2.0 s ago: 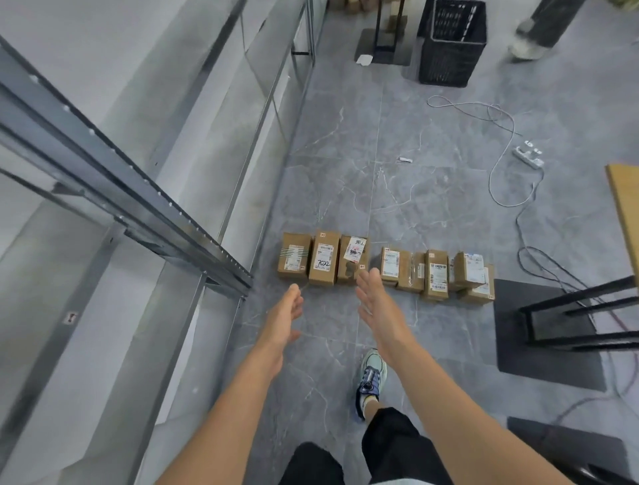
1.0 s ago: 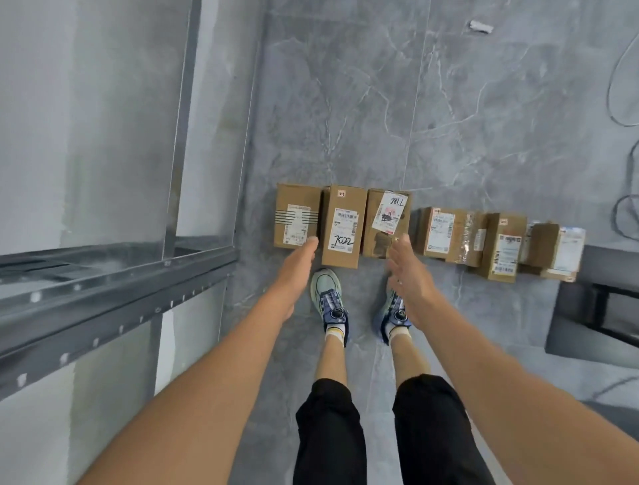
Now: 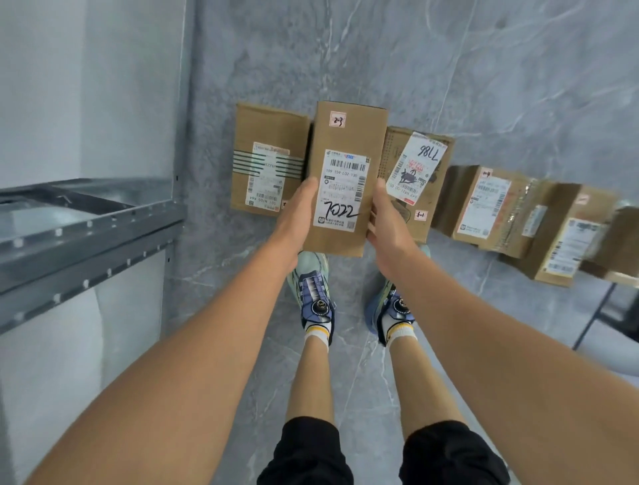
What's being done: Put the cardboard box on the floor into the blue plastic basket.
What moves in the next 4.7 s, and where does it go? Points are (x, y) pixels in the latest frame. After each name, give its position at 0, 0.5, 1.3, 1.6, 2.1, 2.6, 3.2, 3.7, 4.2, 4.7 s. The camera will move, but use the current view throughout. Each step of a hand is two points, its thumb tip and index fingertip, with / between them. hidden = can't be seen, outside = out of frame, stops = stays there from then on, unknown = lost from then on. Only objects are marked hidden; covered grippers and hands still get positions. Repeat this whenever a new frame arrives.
long cardboard box marked 7022: (344, 178) hidden hidden hidden hidden hidden outside outside outside outside

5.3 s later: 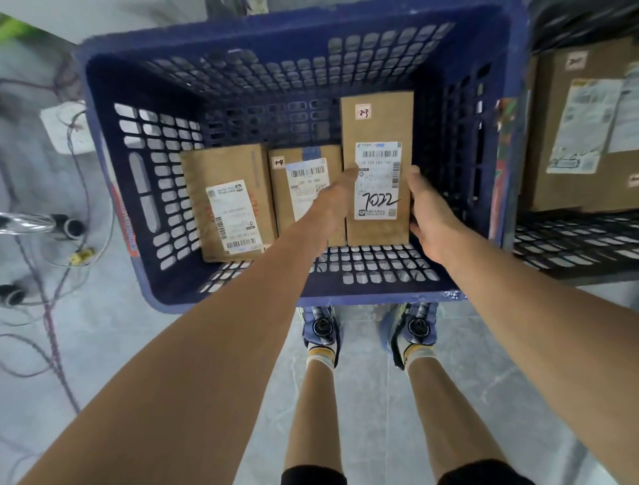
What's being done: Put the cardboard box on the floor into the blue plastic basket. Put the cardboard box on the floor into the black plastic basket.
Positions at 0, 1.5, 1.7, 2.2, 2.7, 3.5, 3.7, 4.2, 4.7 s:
long cardboard box marked 7022: (377, 169) (384, 199) stops

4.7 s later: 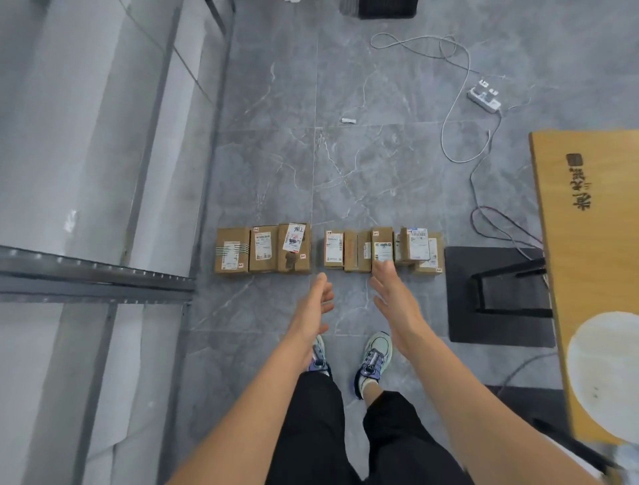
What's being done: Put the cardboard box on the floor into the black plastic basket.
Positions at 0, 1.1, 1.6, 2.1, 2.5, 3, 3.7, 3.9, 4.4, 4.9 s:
small cardboard box with white and blue label: (415, 245) (415, 245) (418, 242) (383, 172) (310, 89) (40, 174) hidden hidden hidden outside
left hand: (324, 276)/(333, 284) (404, 229)/(404, 239) (410, 228)/(415, 234) (365, 166)/(377, 164) (282, 87)/(301, 79) outside/(8, 172) unknown
right hand: (386, 260)/(377, 262) (434, 232)/(426, 237) (434, 231)/(422, 236) (402, 159)/(385, 166) (334, 61)/(312, 75) (50, 111)/(26, 147) unknown

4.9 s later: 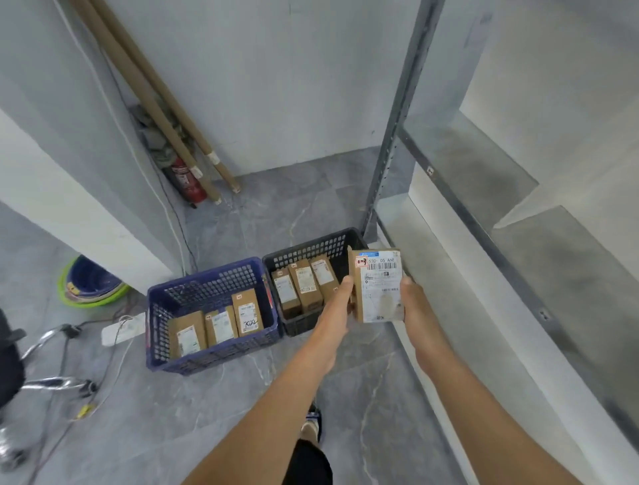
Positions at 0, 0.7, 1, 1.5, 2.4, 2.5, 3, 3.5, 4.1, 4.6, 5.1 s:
small cardboard box with white and blue label: (378, 286) (359, 223) (353, 232) (342, 255) (338, 258) (338, 258) (338, 258) (338, 258) hidden hidden hidden
left hand: (350, 278)/(359, 280) (346, 218)/(357, 225) (345, 228)/(352, 237) (340, 248)/(338, 265) (328, 249)/(330, 258) (325, 244)/(327, 252) (311, 167)/(317, 177) (382, 83)/(396, 99) outside unknown
right hand: (403, 274)/(383, 274) (374, 225)/(363, 230) (366, 235)/(358, 237) (351, 255)/(348, 260) (355, 250)/(352, 259) (355, 245)/(351, 252) (354, 162)/(348, 167) (449, 92)/(445, 99) unknown

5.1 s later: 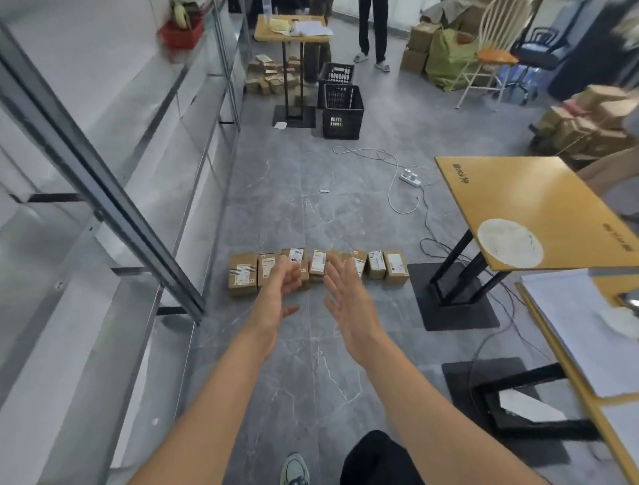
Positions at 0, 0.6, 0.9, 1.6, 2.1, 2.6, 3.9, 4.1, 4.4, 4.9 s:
small taped cardboard box with 2-4 sticker: (376, 264) (376, 264) (376, 264) (376, 264) (376, 264) (382, 256) (311, 85) (277, 79) (206, 126) outside
left hand: (282, 256)/(303, 261) (361, 210)/(365, 225) (381, 206)/(381, 222) (376, 227)/(375, 238) (377, 247)/(375, 261) (379, 241)/(377, 254) (304, 81)/(313, 76) (275, 75)/(281, 70) (209, 126)/(211, 116) outside
right hand: (346, 258)/(329, 253) (408, 212)/(395, 219) (413, 199)/(402, 213) (399, 226)/(395, 238) (389, 250)/(383, 256) (389, 242)/(382, 253) (329, 64)/(308, 81) (295, 58)/(274, 75) (223, 97)/(199, 122) outside

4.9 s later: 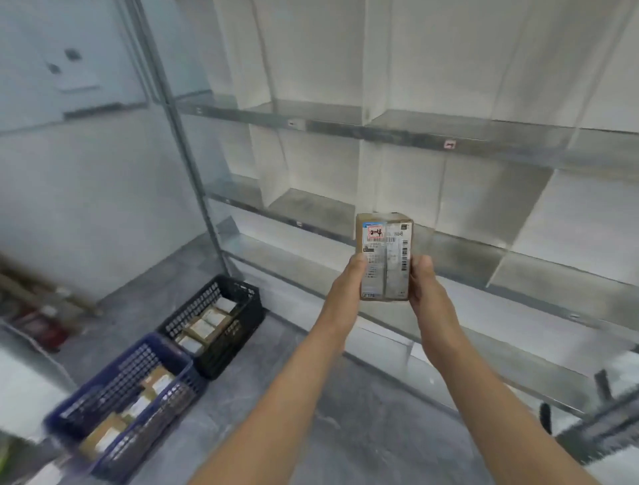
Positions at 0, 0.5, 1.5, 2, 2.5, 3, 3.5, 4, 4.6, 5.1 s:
small taped cardboard box with 2-4 sticker: (384, 258) (264, 234) (198, 233) (200, 241) (215, 271) (227, 299) (229, 307) stops
left hand: (362, 255)/(385, 255) (248, 239)/(261, 233) (183, 230)/(191, 228) (187, 233)/(198, 240) (204, 266)/(214, 272) (217, 293)/(226, 302) (223, 300)/(229, 312) (223, 302)/(230, 311) (162, 238)/(166, 253) (124, 155)/(131, 168)
right hand: (422, 252)/(385, 252) (286, 224)/(262, 232) (211, 225)/(199, 233) (208, 234)/(202, 241) (219, 264)/(218, 273) (226, 289)/(232, 301) (233, 301)/(232, 306) (232, 302)/(232, 309) (176, 230)/(181, 242) (149, 151)/(154, 158)

